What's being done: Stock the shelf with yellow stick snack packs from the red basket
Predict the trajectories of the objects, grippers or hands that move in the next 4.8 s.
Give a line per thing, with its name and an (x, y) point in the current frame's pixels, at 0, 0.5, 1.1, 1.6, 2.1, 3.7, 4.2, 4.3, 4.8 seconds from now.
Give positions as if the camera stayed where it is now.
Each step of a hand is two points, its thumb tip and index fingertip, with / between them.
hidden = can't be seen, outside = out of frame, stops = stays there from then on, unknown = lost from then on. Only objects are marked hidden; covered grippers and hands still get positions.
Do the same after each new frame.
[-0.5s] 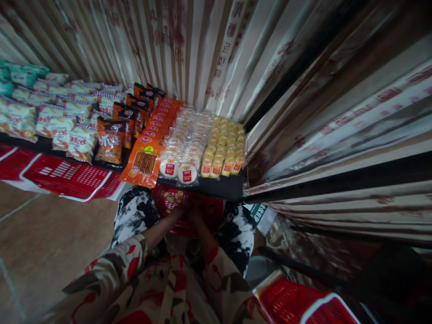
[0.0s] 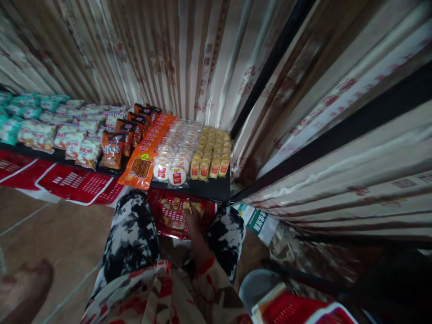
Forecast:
yellow stick snack pack: (187, 208) (178, 204) (207, 181) (211, 186) (214, 185) (216, 173) (214, 170) stops
right hand: (186, 209)/(185, 208) (180, 209)/(179, 207) (207, 188)/(206, 186) (213, 193)/(215, 185) unknown

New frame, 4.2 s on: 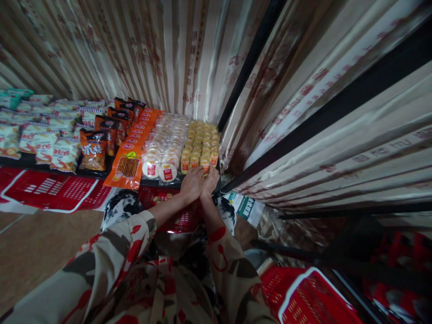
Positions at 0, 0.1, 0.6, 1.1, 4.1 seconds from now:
left hand: (202, 178)/(206, 172) (202, 180)/(207, 173) (201, 182)/(206, 173) (198, 182)/(204, 171) (168, 213)/(165, 213)

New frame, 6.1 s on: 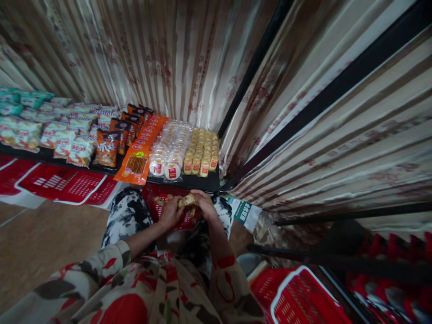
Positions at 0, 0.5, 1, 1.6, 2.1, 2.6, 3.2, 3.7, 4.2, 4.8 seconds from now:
yellow stick snack pack: (187, 201) (189, 198) (192, 196) (196, 190) (206, 180) (216, 169) stops
left hand: (183, 206)/(184, 200) (180, 203)/(184, 198) (185, 193)/(187, 194) (196, 181)/(193, 184) (205, 169)/(204, 173) (202, 176)/(210, 169) stops
right hand: (192, 194)/(192, 191) (195, 194)/(195, 193) (199, 190)/(198, 193) (195, 192)/(198, 183) (204, 182)/(208, 176) (213, 170)/(220, 167) (214, 165)/(218, 165) (213, 171)/(215, 168) stops

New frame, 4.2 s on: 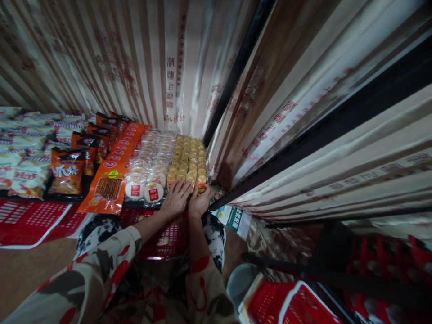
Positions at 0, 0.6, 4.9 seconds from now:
left hand: (186, 199)/(193, 187) (187, 199)/(193, 187) (160, 220)/(160, 228)

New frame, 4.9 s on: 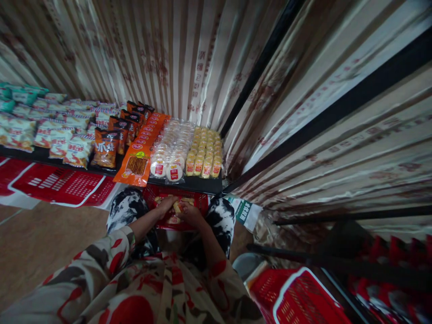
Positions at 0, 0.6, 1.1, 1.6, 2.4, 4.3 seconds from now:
yellow stick snack pack: hidden (187, 201) (195, 183) (198, 176) (197, 177) (197, 172)
left hand: (178, 198)/(178, 204) (188, 193)/(185, 199) (192, 184)/(192, 184) (195, 175)/(195, 172) (194, 177)/(196, 177) unknown

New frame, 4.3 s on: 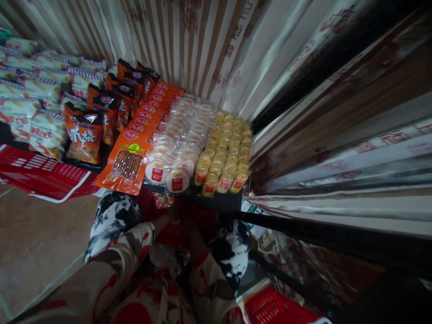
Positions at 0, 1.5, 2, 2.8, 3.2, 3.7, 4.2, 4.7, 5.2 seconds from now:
yellow stick snack pack: hidden hidden (173, 219) (191, 222) (197, 224) (204, 220) (223, 208) (230, 199) (235, 191)
right hand: (231, 223)/(228, 216) (182, 217)/(177, 207) (180, 223)/(177, 213) (193, 224)/(192, 213) (201, 225)/(202, 210) (206, 216)/(218, 200) (224, 220)/(231, 204) (226, 210)/(236, 196) (230, 201)/(246, 189)

